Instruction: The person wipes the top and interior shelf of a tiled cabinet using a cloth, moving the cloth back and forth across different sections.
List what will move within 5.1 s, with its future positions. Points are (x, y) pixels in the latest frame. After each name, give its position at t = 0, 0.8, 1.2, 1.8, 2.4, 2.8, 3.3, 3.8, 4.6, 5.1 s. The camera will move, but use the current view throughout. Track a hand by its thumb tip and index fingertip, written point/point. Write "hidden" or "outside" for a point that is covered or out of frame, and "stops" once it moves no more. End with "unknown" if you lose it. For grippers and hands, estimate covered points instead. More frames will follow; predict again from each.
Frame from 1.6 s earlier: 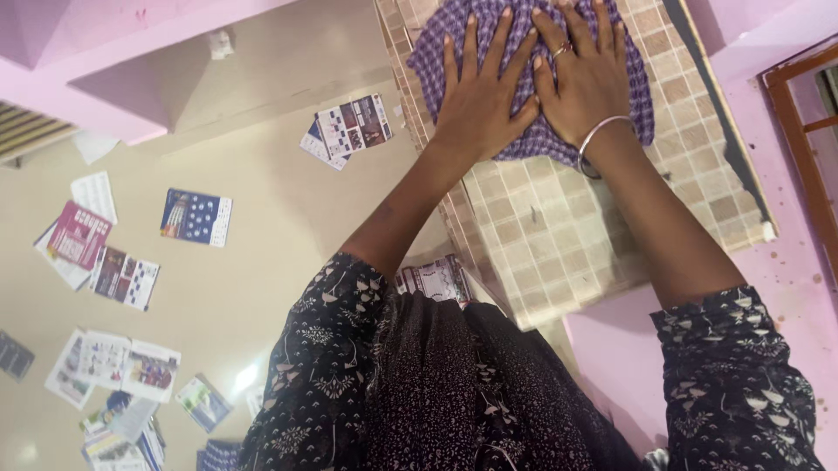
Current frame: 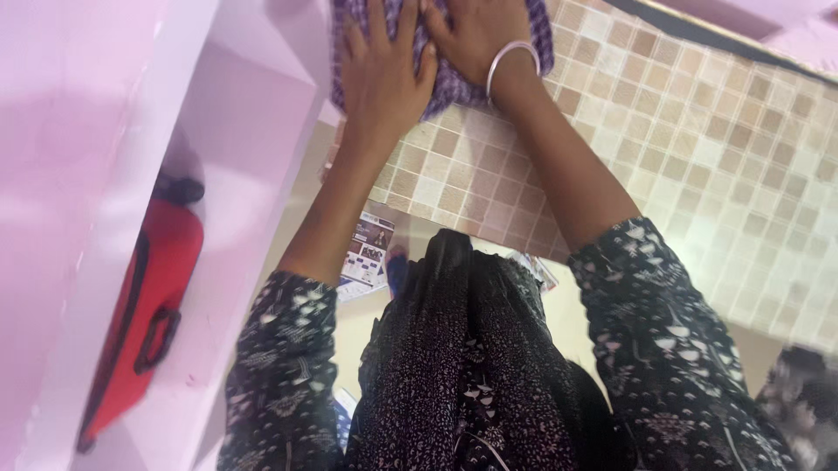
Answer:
purple checkered cloth: (439, 46) (781, 117) (688, 65) (447, 40) (583, 169) (797, 171) (810, 96) (560, 60) (521, 38) outside
left hand: (434, 55)/outside (769, 152)/(809, 92) (683, 90)/(713, 23) (435, 76)/(421, 6) (576, 203)/(594, 135) (772, 204)/(825, 144) (794, 110)/outside (552, 98)/(566, 22) (509, 68)/outside outside

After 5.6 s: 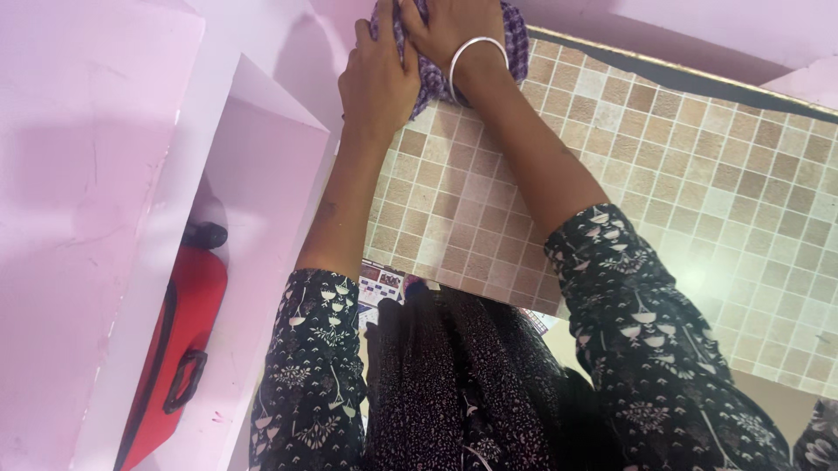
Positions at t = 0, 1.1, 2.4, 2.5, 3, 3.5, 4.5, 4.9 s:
purple checkered cloth: (439, 46) (706, 30) (658, 208) (601, 210) (433, 180) (453, 59) (509, 36) (774, 68)
left hand: (410, 44)/outside (697, 58)/outside (662, 261)/(683, 193) (607, 260)/(617, 193) (438, 210)/(409, 156) (449, 69)/(424, 16) (517, 63)/outside (768, 87)/(806, 25)
right hand: outside/(424, 2) (723, 30)/outside (675, 229)/(694, 179) (613, 229)/(626, 178) (426, 185)/(412, 139) (438, 46)/(427, 2) (528, 26)/outside (805, 61)/(833, 12)

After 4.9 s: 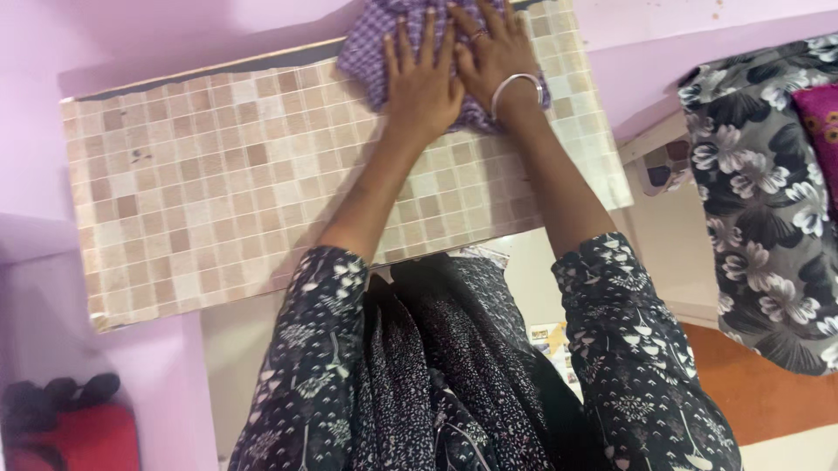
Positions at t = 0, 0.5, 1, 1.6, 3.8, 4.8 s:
purple checkered cloth: (445, 63) (491, 127) (388, 219) (258, 276) (187, 159) (476, 168)
left hand: (456, 76)/(446, 20) (523, 158)/(528, 98) (403, 260)/(388, 199) (284, 313)/(246, 256) (178, 177)/(106, 143) (497, 211)/(474, 149)
right hand: (457, 51)/(452, 4) (528, 137)/(540, 84) (394, 228)/(395, 178) (260, 297)/(247, 246) (141, 162)/(130, 131) (485, 187)/(481, 139)

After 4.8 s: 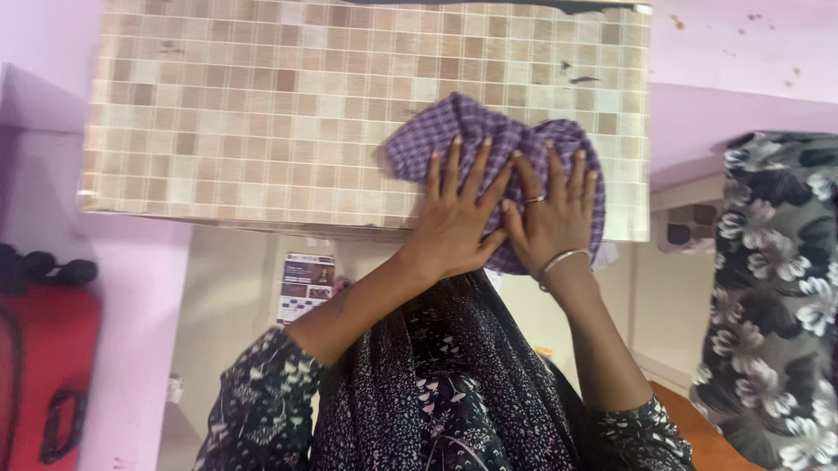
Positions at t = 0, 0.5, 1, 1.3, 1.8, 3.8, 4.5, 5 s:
purple checkered cloth: (500, 181) (584, 79) (598, 89) (591, 80) (587, 67) (230, 117) (261, 127) (215, 181)
left hand: (506, 228)/(505, 161) (590, 106)/(587, 43) (598, 92)/(590, 40) (544, 129)/(552, 79) (574, 114)/(562, 48) (220, 123)/(171, 86) (229, 117)/(207, 107) (196, 203)/(160, 178)
right hand: (503, 202)/(515, 154) (597, 75)/(609, 33) (606, 70)/(617, 30) (609, 79)/(619, 38) (603, 77)/(618, 33) (208, 103)/(204, 63) unknown

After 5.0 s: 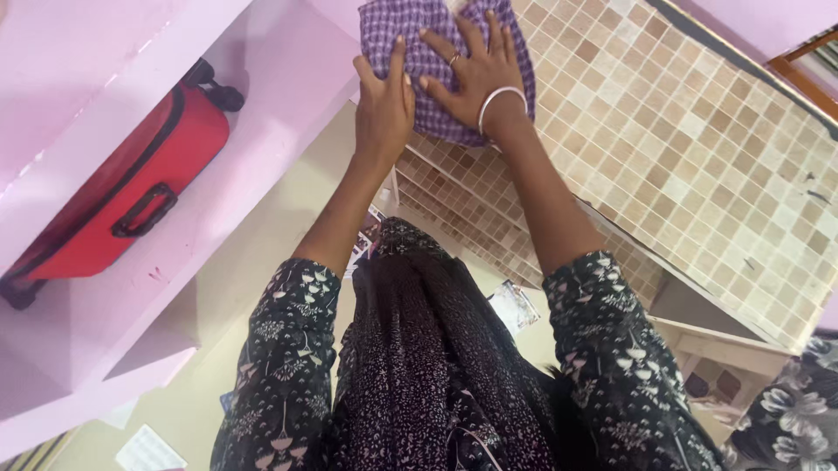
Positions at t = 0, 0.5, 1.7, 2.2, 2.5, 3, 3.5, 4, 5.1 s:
purple checkered cloth: (445, 68) (576, 209) hidden hidden hidden hidden (588, 331) (460, 269) (443, 292)
left hand: (409, 78)/(398, 37) (528, 222)/(522, 200) unknown
right hand: (423, 83)/(424, 29) (567, 236)/(548, 211) unknown

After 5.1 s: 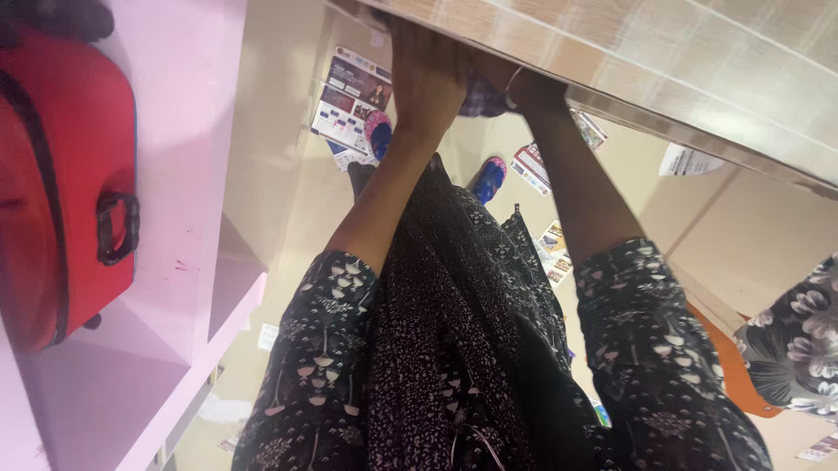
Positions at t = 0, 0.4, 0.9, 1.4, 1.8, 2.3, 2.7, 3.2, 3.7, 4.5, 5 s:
purple checkered cloth: (481, 94) (584, 98) (709, 92) (490, 109) outside outside outside outside outside outside outside
left hand: (464, 50)/(446, 16) (575, 85)/(579, 53) (689, 94)/(723, 52) (482, 145)/(499, 106) (488, 4)/outside outside outside outside outside outside outside
right hand: (475, 37)/(487, 23) (582, 82)/(595, 65) (702, 93)/(735, 74) (510, 135)/(517, 110) outside outside outside outside outside outside outside

